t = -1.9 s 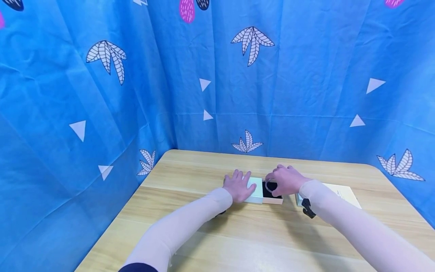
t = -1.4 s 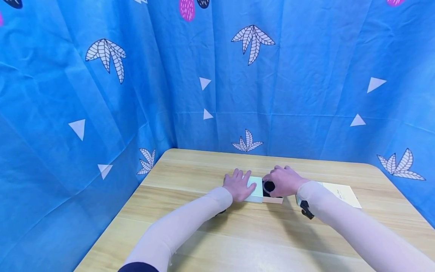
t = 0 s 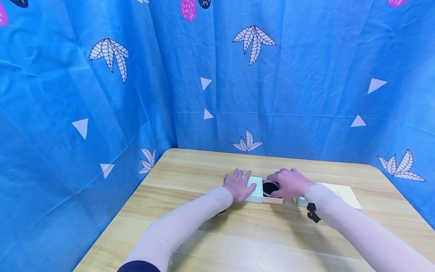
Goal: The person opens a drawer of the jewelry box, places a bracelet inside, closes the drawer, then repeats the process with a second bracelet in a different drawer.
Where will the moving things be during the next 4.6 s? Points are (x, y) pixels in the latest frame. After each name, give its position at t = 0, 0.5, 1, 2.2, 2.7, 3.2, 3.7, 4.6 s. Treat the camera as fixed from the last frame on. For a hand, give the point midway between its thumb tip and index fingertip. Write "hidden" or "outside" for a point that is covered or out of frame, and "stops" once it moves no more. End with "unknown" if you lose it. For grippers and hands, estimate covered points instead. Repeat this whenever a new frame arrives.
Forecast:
right hand: (266, 189) (273, 190) (276, 191) (273, 190) (271, 189) (268, 189) (266, 189) (264, 189)

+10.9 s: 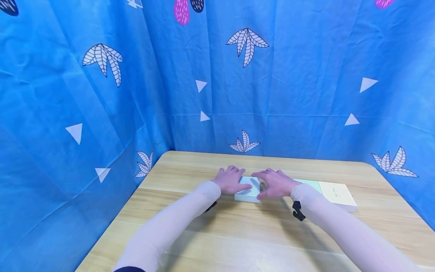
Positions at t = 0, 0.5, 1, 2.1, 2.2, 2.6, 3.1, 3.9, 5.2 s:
mint green jewelry box: (247, 189) (247, 189) (247, 189) (257, 187) (258, 187) (266, 186) (273, 187) (278, 188) (281, 189)
left hand: (246, 178) (244, 185) (242, 186) (253, 184) (254, 184) (261, 184) (268, 184) (273, 186) (275, 186)
right hand: (251, 187) (250, 188) (250, 188) (261, 186) (261, 186) (268, 185) (276, 186) (282, 187) (284, 188)

